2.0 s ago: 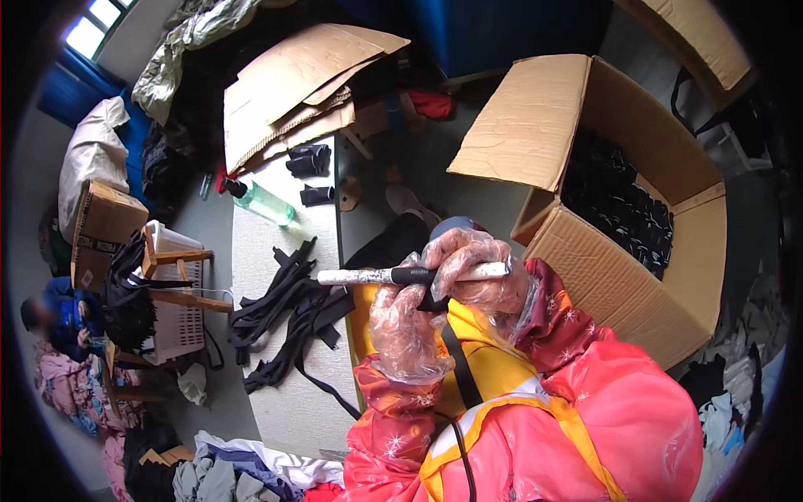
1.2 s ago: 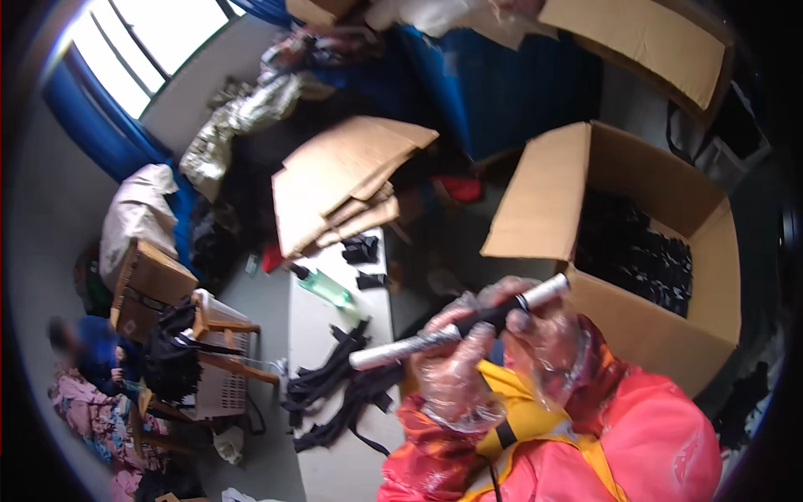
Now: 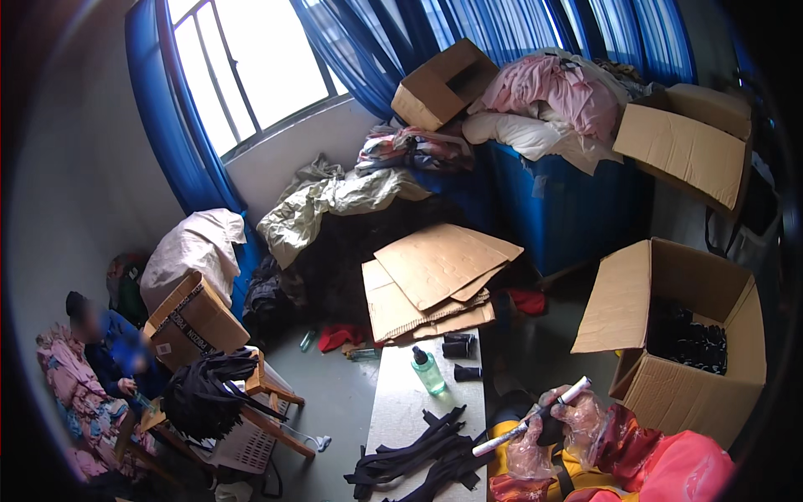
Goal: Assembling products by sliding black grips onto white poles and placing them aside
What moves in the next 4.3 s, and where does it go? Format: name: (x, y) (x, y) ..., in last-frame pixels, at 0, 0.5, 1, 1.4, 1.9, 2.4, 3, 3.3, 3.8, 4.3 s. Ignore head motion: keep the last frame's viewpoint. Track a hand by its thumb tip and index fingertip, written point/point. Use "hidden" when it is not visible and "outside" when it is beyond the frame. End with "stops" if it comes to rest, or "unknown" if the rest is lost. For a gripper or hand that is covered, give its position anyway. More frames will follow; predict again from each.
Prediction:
left hand: (539, 416)/(541, 405) (528, 421)/(540, 411) (550, 416)/(543, 407) (541, 416)/(536, 410) (532, 425)/(521, 417) (535, 433)/(518, 423) (539, 430)/(521, 417) (533, 433)/(526, 430) (542, 428)/(535, 421) (539, 427)/(538, 420)
right hand: (550, 411)/(547, 404) (549, 416)/(543, 401) (566, 393)/(552, 399) (553, 407)/(550, 398) (546, 408)/(542, 406) (552, 405)/(548, 400) (554, 406)/(552, 400) (558, 403)/(553, 396) (561, 399)/(558, 395) (551, 419)/(548, 404)

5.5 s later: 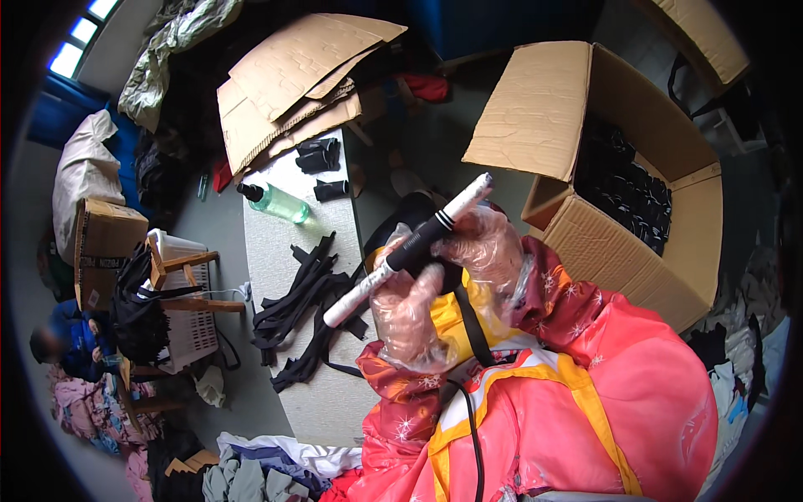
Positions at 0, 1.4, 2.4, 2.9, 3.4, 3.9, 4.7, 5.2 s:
white pole: (408, 252) (427, 245) (416, 253) (407, 261) (403, 262) (411, 257) (414, 253) (408, 260)
rolled black fabric strip: (419, 243) (441, 234) (430, 241) (423, 250) stops
left hand: (423, 263)/(402, 236) (443, 252)/(415, 220) (428, 260)/(408, 238) (422, 267)/(408, 247) (418, 266)/(399, 246) (418, 267)/(400, 247) (421, 260)/(414, 246) (413, 263)/(400, 248)
right hand: (435, 250)/(426, 230) (460, 253)/(438, 214) (447, 240)/(436, 222) (443, 237)/(434, 226) (448, 238)/(435, 217) (440, 251)/(433, 219) (443, 243)/(439, 227) (444, 241)/(438, 226)

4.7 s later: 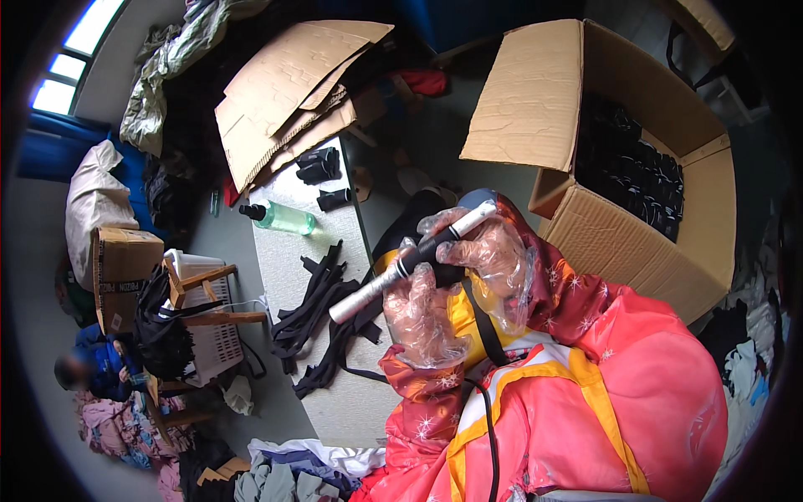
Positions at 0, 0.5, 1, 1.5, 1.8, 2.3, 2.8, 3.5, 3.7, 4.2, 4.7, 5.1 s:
white pole: (413, 261) (409, 268) (403, 270) (410, 268) (409, 269) (412, 261) (415, 265) (412, 270) (411, 266) (408, 281) (411, 267) (408, 279)
left hand: (421, 267)/(413, 252) (414, 270)/(400, 255) (412, 277)/(395, 262) (417, 277)/(398, 259) (415, 277)/(399, 260) (416, 274)/(409, 257) (417, 275)/(405, 257) (425, 280)/(422, 265) (421, 276)/(415, 259) (419, 283)/(399, 264) (420, 280)/(414, 266) (423, 279)/(406, 263)
right hand: (440, 249)/(436, 232) (442, 246)/(436, 231) (467, 217)/(449, 215) (442, 244)/(436, 228) (439, 251)/(427, 236) (438, 251)/(432, 233) (442, 247)/(431, 233) (435, 258)/(429, 240) (435, 258)/(431, 237) (439, 257)/(429, 241) (436, 255)/(431, 236) (438, 253)/(431, 247)

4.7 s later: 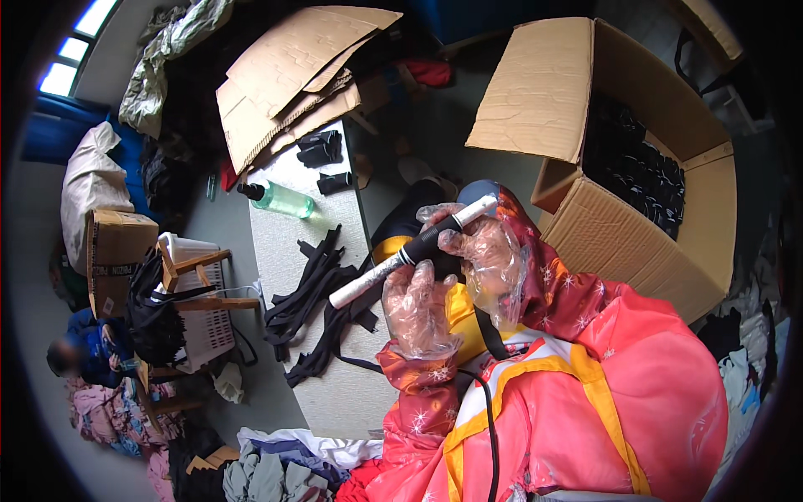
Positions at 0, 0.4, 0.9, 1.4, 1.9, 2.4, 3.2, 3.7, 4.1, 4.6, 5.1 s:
right hand: (440, 241)/(435, 221) (441, 238)/(434, 233) (447, 258)/(436, 230) (436, 256)/(428, 238) (441, 251)/(436, 232) (445, 255)/(439, 231) (445, 249)/(436, 235) (447, 238)/(446, 224) (447, 235)/(445, 217) (445, 244)/(443, 228) (418, 241)/(405, 230)

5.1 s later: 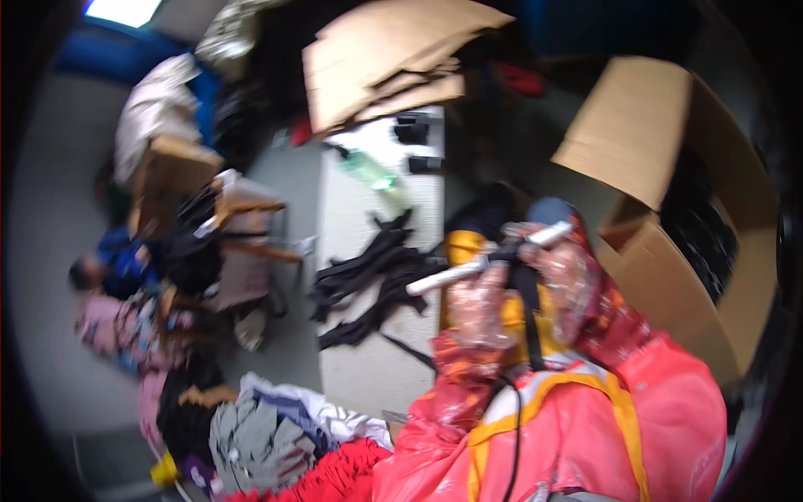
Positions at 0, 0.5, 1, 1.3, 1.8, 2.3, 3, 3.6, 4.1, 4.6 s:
white pole: (491, 259) (505, 260) (519, 255) (517, 254) (528, 264) (513, 269) (492, 273) (521, 256) (534, 264) (538, 249)
rolled black fabric strip: (506, 254) (527, 250) (540, 243) (535, 244) (543, 254) (524, 263) (512, 257) (526, 262) (533, 264) hidden
left hand: (505, 266)/(496, 253) (518, 262)/(510, 243) (532, 269)/(525, 244) (527, 262)/(517, 237) (547, 269)/(544, 244) (516, 275)/(505, 257) (507, 277)/(491, 259) (514, 287)/(516, 272) (530, 284)/(521, 263) (553, 281)/(549, 250)
right hand: (506, 240)/(495, 227) (551, 243)/(529, 228) (551, 242)/(551, 220) (550, 248)/(547, 224) (561, 249)/(545, 244) (546, 251)/(538, 243) (532, 256)/(506, 260) (525, 261)/(510, 254) (539, 247)/(522, 249) (547, 226)/(531, 234)

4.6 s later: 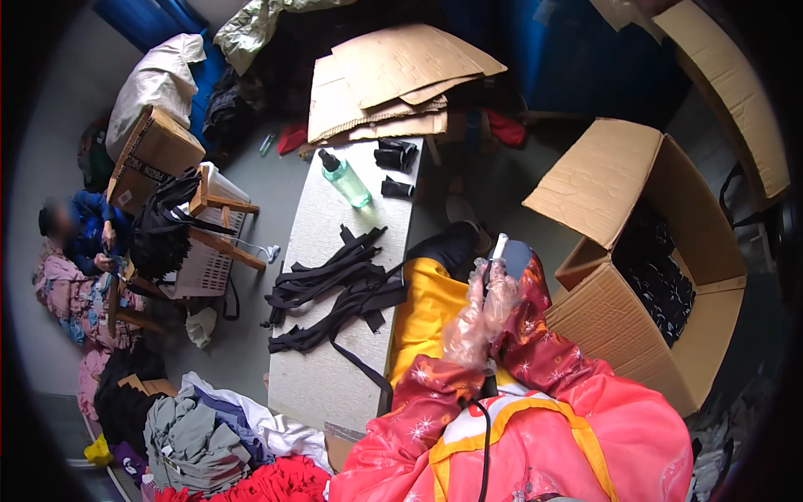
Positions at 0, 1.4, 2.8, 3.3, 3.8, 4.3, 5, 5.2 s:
white pole: (489, 279) (349, 327) (473, 305) (470, 333) (489, 302) (492, 317) (524, 310) (488, 321)
rolled black fabric strip: hidden (400, 184) (394, 201) stops
long black fabric strip: (359, 364) (359, 364) (359, 364) (372, 375) (464, 315) (453, 316) (453, 325) (461, 326)
left hand: (501, 309)/(500, 278) (370, 357)/(355, 345) (403, 338)/(393, 330) (334, 338)/(335, 340) (477, 362)/(472, 354) (448, 314)/(446, 299) (432, 314)/(430, 304) (433, 319)/(442, 311)
right hand: (500, 259)/(484, 266) (398, 193)/(399, 184) (475, 285)/(470, 286) (455, 320)/(447, 316) (460, 309)/(458, 294) (468, 324)/(465, 312) (543, 282)/(521, 288) (498, 315)/(478, 300)

